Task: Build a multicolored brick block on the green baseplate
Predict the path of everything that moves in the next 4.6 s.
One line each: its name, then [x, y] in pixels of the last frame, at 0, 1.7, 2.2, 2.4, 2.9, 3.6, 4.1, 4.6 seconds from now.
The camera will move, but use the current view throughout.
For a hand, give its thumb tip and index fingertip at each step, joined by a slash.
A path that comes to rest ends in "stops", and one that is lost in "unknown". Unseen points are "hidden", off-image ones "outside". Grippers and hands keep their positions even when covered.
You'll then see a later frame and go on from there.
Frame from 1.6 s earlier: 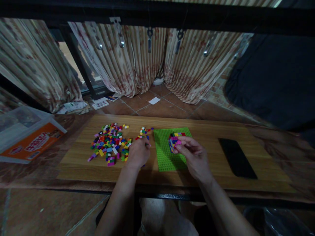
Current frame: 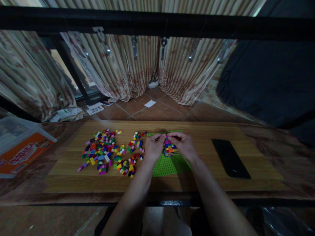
magenta brick: [167, 138] [173, 140] stops
blue brick: hidden [140, 145] [140, 145] [140, 143] [155, 135] [187, 136] [178, 139] [177, 139]
left hand: [166, 135]/[167, 137] [127, 151]/[130, 151] [131, 148]/[133, 144] [139, 146]/[141, 141] [157, 138]/[156, 133] [168, 139]/[170, 132] [170, 141]/[172, 134] [171, 143]/[173, 135]
right hand: [168, 137]/[166, 136] [184, 136]/[183, 135] [182, 137]/[181, 135] [182, 137]/[181, 135] [185, 135]/[182, 134] [188, 137]/[184, 136] [180, 138]/[176, 139] [179, 139]/[175, 140]

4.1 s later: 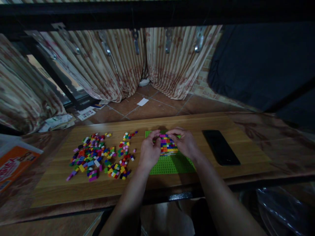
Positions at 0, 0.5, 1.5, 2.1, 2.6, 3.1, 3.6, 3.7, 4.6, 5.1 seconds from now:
left hand: [159, 139]/[161, 131] [160, 140]/[162, 132] [161, 140]/[163, 133] [149, 138]/[150, 131] [100, 136]/[99, 132] [86, 140]/[85, 137] [69, 144]/[69, 142] [66, 145]/[66, 143] [103, 155]/[107, 149] [109, 157]/[113, 151]
right hand: [169, 135]/[165, 136] [168, 135]/[164, 137] [167, 135]/[165, 136] [182, 125]/[181, 122] [149, 153]/[144, 151] [131, 157]/[128, 157] [114, 157]/[112, 153] [110, 161]/[109, 158] [110, 152]/[112, 154] [108, 155]/[112, 150]

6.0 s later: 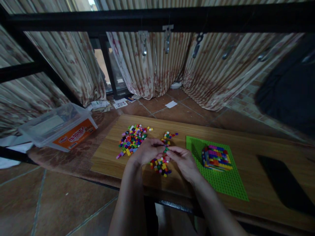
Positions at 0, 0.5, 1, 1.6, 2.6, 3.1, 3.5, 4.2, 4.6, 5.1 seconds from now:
long white brick: hidden hidden hidden [138, 154] [177, 144] [247, 147] [230, 149] [228, 149] stops
left hand: [167, 149]/[166, 150] [158, 151]/[157, 154] [145, 143]/[148, 142] [121, 128]/[122, 127] [143, 126]/[141, 125] [199, 143]/[198, 141] [201, 148]/[201, 145] [203, 149]/[204, 147] [203, 150]/[205, 149] [207, 153]/[211, 153]
right hand: [166, 152]/[165, 151] [170, 152]/[166, 149] [175, 149]/[172, 148] [168, 154]/[165, 151] [180, 149]/[174, 137] [247, 150]/[238, 147] [233, 152]/[224, 145] [229, 151]/[223, 146] [228, 152]/[223, 148] [228, 153]/[223, 149]

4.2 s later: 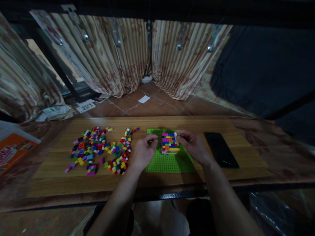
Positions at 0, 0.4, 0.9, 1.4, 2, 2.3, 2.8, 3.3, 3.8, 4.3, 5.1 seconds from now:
left hand: [156, 140]/[159, 138] [157, 142]/[160, 140] [160, 143]/[164, 142] [163, 144]/[165, 142] [147, 135]/[150, 134] [111, 129]/[113, 128] [95, 131]/[97, 132] [80, 135]/[82, 134] [69, 137]/[71, 135] [81, 135]/[84, 135] [89, 135]/[92, 135]
right hand: [176, 137]/[174, 133] [175, 138]/[174, 135] [176, 139]/[174, 136] [173, 139]/[173, 136] [198, 127]/[194, 125] [155, 148]/[152, 147] [126, 157]/[120, 156] [124, 153]/[121, 153] [123, 150]/[119, 148] [123, 151]/[122, 147] [123, 151]/[119, 153]

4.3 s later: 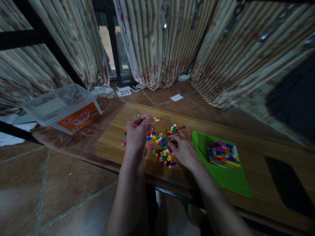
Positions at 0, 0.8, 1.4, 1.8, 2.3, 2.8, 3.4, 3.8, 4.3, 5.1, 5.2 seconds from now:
small blue brick: hidden hidden [163, 139] [170, 135] [227, 141] [249, 148] [234, 145] [235, 145] [237, 145] stops
left hand: [153, 117]/[152, 117] [158, 119]/[157, 120] [157, 119]/[156, 120] [166, 120]/[163, 121] [224, 145]/[219, 147] [222, 147]/[217, 148] [217, 150]/[216, 151] [216, 151]/[216, 152] [215, 151]/[216, 153] [209, 145]/[211, 148] [205, 141]/[206, 143]
right hand: [170, 142]/[168, 138] [171, 143]/[167, 143] [163, 141]/[161, 139] [170, 137]/[168, 135] [235, 145]/[231, 140] [256, 150]/[249, 146] [239, 146]/[234, 143] [242, 146]/[234, 143] [244, 144]/[236, 144] [262, 142]/[256, 141] [268, 142]/[264, 141]

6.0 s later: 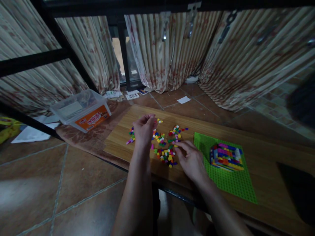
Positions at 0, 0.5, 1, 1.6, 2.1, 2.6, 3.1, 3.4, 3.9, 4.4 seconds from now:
small orange brick: hidden hidden [189, 140] [205, 142] [205, 146] [205, 145] [203, 145] [205, 147] [211, 153] [217, 167]
small dark green brick: hidden [172, 135] [191, 138] [212, 144] [252, 156] [242, 153] [242, 152] [243, 152] [241, 150] [238, 149]
left hand: [156, 117]/[156, 118] [165, 126]/[165, 128] [192, 141]/[190, 139] [208, 140]/[205, 138] [210, 142]/[205, 139] [208, 143]/[204, 139] [207, 142]/[203, 140] [209, 144]/[205, 142] [215, 151]/[215, 148] [222, 165]/[226, 157]
right hand: [177, 148]/[172, 145] [173, 138]/[170, 136] [191, 140]/[191, 135] [216, 142]/[212, 143] [254, 155]/[252, 153] [243, 153]/[240, 152] [243, 150]/[241, 151] [244, 148]/[244, 152] [242, 147]/[242, 152] [239, 146]/[239, 150]

